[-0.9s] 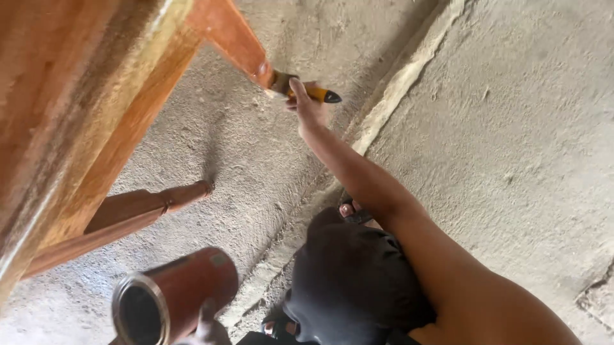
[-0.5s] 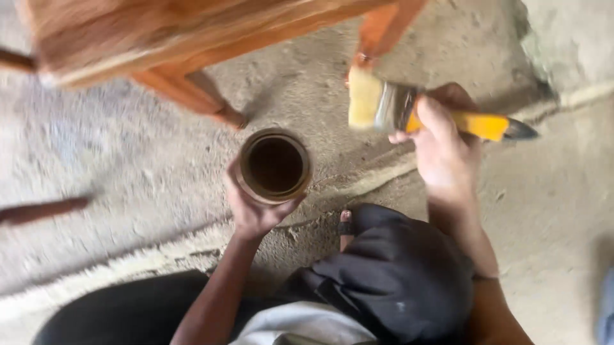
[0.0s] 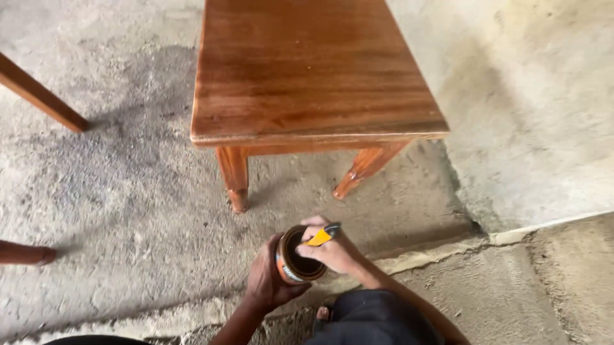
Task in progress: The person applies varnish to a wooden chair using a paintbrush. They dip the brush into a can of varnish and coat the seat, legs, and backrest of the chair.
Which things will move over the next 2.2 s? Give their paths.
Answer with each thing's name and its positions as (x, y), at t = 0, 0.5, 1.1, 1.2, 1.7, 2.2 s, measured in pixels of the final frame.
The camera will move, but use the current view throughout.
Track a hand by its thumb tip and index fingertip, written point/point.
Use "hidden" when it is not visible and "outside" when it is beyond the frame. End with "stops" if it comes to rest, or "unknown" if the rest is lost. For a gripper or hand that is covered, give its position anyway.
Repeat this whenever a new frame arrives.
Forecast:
yellow-handled paintbrush: (319, 239) (305, 242) (311, 246) (308, 239) (321, 232) (345, 226)
open can of varnish: (298, 257) (290, 256) (287, 246) (290, 244) (293, 254) (289, 240)
left hand: (311, 284)/(283, 235) (309, 282)/(288, 232) (304, 267)/(279, 227) (299, 266)/(274, 224) (297, 283)/(279, 236) (299, 263)/(272, 222)
right hand: (301, 250)/(306, 243) (289, 252)/(296, 245) (307, 265)/(304, 256) (301, 260)/(299, 252) (307, 235)/(319, 235) (330, 225)/(337, 230)

